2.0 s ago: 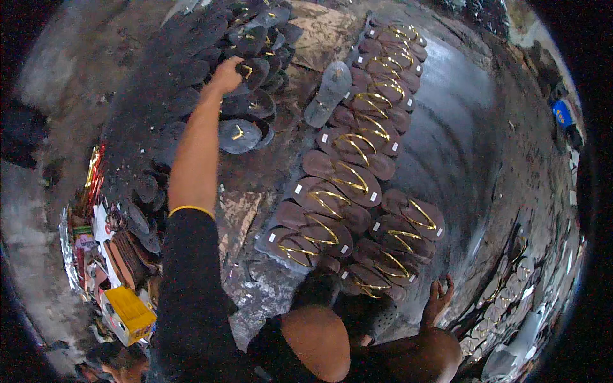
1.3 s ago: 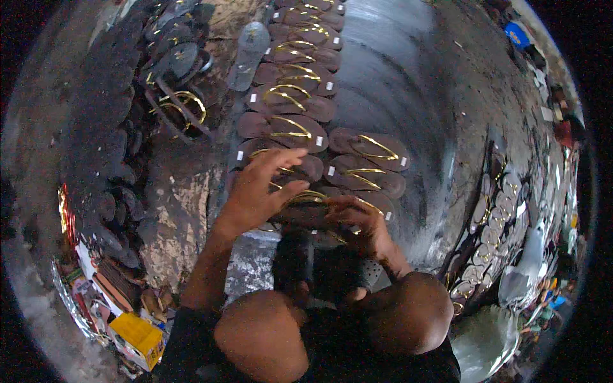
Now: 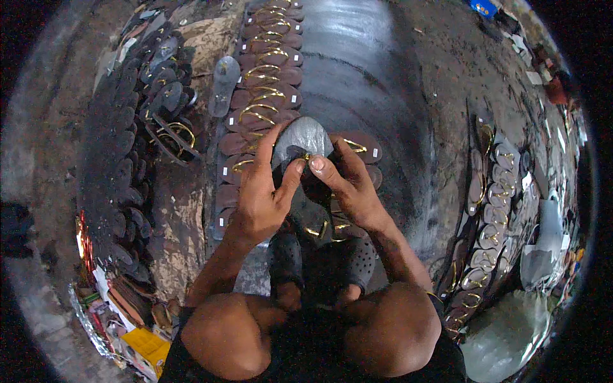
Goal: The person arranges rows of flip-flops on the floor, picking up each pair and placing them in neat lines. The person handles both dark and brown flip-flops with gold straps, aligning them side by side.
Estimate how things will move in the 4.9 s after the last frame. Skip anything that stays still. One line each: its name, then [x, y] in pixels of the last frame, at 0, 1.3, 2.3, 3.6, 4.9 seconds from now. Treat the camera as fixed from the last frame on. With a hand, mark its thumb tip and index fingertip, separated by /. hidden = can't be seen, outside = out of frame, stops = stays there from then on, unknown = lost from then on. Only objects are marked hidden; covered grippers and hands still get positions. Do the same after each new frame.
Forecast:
brown flip-flop with gold straps: [305, 177] [347, 122] stops
brown flip-flop with gold straps: hidden [296, 193] [301, 190] [339, 108] [347, 102]
left hand: [299, 162]/[281, 122] [309, 121]/[302, 114] [303, 173]/[304, 158] [311, 105]/[301, 105] [210, 134]/[209, 115]
right hand: [315, 161]/[314, 146] [373, 124]/[379, 115] [330, 168]/[333, 155] [374, 111]/[376, 101] [383, 79]/[390, 65]

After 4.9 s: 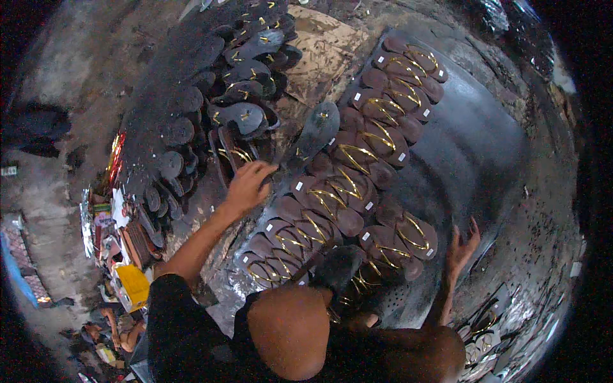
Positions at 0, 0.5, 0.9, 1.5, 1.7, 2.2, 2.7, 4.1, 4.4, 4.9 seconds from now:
brown flip-flop with gold straps: [255, 46] [255, 46] [246, 46] [418, 183] [424, 209] [414, 177] [436, 185] [431, 212] stops
brown flip-flop with gold straps: [314, 136] [314, 136] [314, 136] [314, 136] [314, 136] [314, 136] [314, 136] [305, 128] [394, 180] [421, 192]
left hand: [267, 185]/[276, 165] [231, 90]/[240, 70] [235, 67]/[243, 55] [391, 151]/[393, 128] [433, 170]/[430, 151] [420, 136]/[410, 114] [414, 146]/[407, 138] [302, 162]/[291, 134] [353, 184]/[373, 183] [398, 221]/[397, 208]
right hand: [455, 229]/[472, 219] [451, 239]/[465, 228] [444, 236]/[457, 225] [434, 160]/[420, 140] [445, 188]/[431, 161] [400, 219]/[411, 196] [448, 241]/[457, 221] [464, 237]/[476, 235] [416, 217]/[415, 205] [413, 236]/[414, 219]

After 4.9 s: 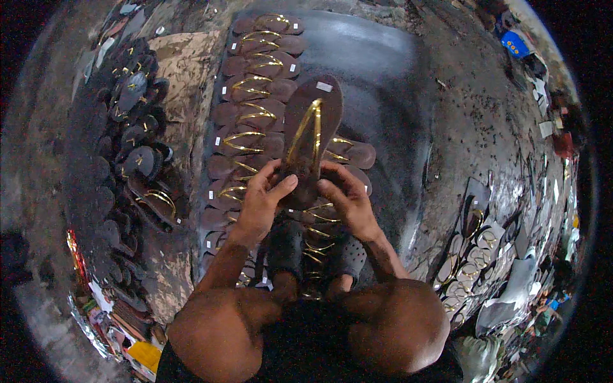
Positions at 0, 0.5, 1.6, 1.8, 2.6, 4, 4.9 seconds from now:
brown flip-flop with gold straps: [310, 139] [329, 146] [315, 160] [312, 161] [334, 118] [338, 122] [338, 122]
left hand: [296, 177]/[295, 165] [309, 192]/[308, 175] [277, 170]/[279, 151] [279, 165]/[277, 151] [303, 112]/[290, 105] [146, 175]/[134, 165] [140, 65]/[127, 58]
right hand: [324, 183]/[321, 167] [328, 192]/[328, 185] [362, 156]/[354, 161] [361, 162]/[352, 160] [368, 129]/[371, 118] [430, 156]/[443, 148] [424, 195]/[434, 187]

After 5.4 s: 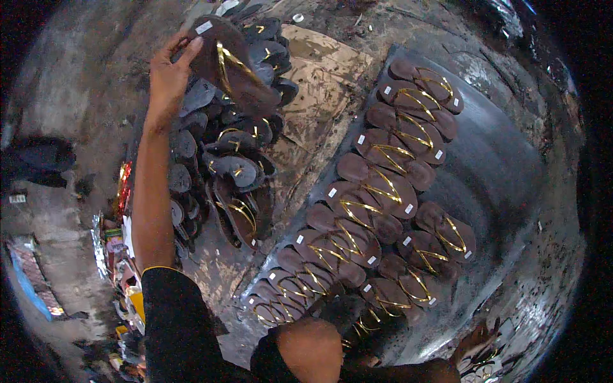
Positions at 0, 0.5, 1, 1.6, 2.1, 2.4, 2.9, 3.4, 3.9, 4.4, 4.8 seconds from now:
brown flip-flop with gold straps: [233, 67] [326, 249] stops
brown flip-flop with gold straps: [226, 213] [226, 213] [231, 215] [212, 292] [376, 311] [389, 318] stops
brown flip-flop with gold straps: [244, 213] [244, 213] [244, 213] [244, 213] [244, 213] [209, 264] [224, 279] stops
brown flip-flop with gold straps: hidden hidden hidden hidden hidden hidden [233, 218] [234, 245] [241, 258] [193, 298] [337, 325]
brown flip-flop with gold straps: hidden hidden hidden hidden hidden [239, 196] [236, 196] [256, 210] stops
left hand: [199, 39]/[196, 32] [236, 128]/[226, 110] [245, 237]/[221, 230] [178, 268]/[179, 258] [247, 244]/[223, 237] [218, 284]/[207, 276] [251, 220]/[224, 207] [237, 262]/[236, 247] [253, 272]/[256, 260] [194, 306]/[190, 295] [306, 311]/[332, 318]
right hand: [482, 303]/[495, 297] [473, 309]/[485, 302] [438, 289]/[448, 277] [398, 284]/[407, 265] [401, 315]/[406, 290] [435, 295]/[448, 276] [442, 280]/[452, 263] [415, 277]/[422, 260] [330, 277]/[324, 257] [282, 249]/[263, 228] [351, 310]/[344, 293]

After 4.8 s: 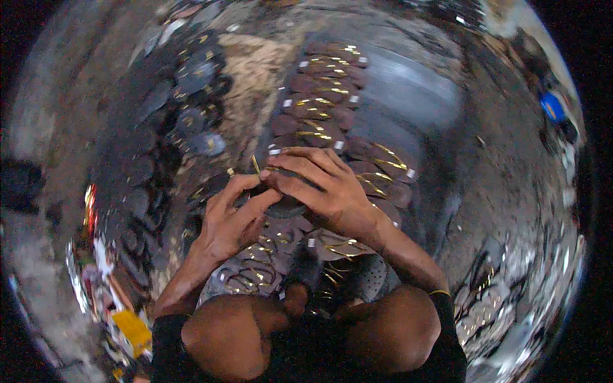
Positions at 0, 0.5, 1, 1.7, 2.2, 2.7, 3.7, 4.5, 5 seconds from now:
brown flip-flop with gold straps: [342, 244] [342, 244] [342, 244] [342, 244] [342, 244] [342, 244] [354, 189] [374, 167] [404, 103]
brown flip-flop with gold straps: [278, 190] [367, 178] [362, 154] [378, 164] [404, 114] [390, 135] stops
left hand: [257, 212]/[274, 194] [355, 154]/[351, 131] [360, 203]/[354, 191] [339, 172]/[349, 155] [372, 107]/[369, 90] [362, 128]/[356, 119] [312, 183]/[314, 163] [338, 159]/[336, 149] [379, 91]/[375, 79]
right hand: [298, 206]/[279, 170] [368, 214]/[376, 184] [368, 205]/[368, 193] [425, 181]/[412, 172] [445, 131]/[441, 126] [413, 150]/[422, 140] [389, 158]/[389, 155] [417, 181]/[409, 171] [440, 133]/[436, 124]

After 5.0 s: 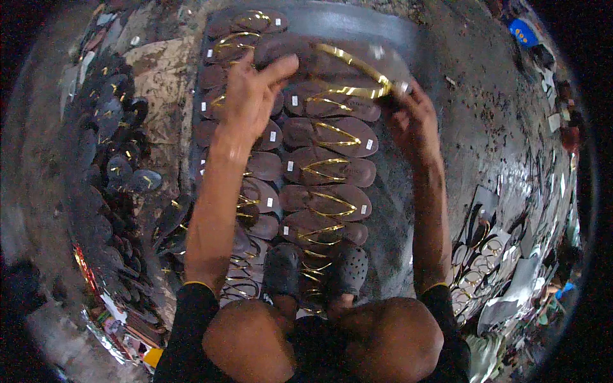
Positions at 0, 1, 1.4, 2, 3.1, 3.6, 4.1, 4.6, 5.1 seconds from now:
brown flip-flop with gold straps: [212, 205] [212, 205] [212, 205] [233, 173] [225, 159] [225, 159] hidden hidden hidden
brown flip-flop with gold straps: [170, 218] [170, 218] [170, 218] [170, 218] [155, 67] [291, 20] [288, 6] [305, 1] [337, 57]
left hand: [289, 63]/[283, 46] [288, 73]/[285, 68] [136, 240]/[128, 231] [149, 237]/[136, 225] [149, 27]/[152, 17] outside outside outside [297, 48]/[288, 44]
right hand: [394, 89]/[386, 76] [382, 75]/[398, 62] [333, 208]/[335, 194] [290, 189]/[291, 172] [322, 47]/[319, 40] outside [315, 15]/[319, 14] [341, 19]/outside [366, 53]/[372, 46]

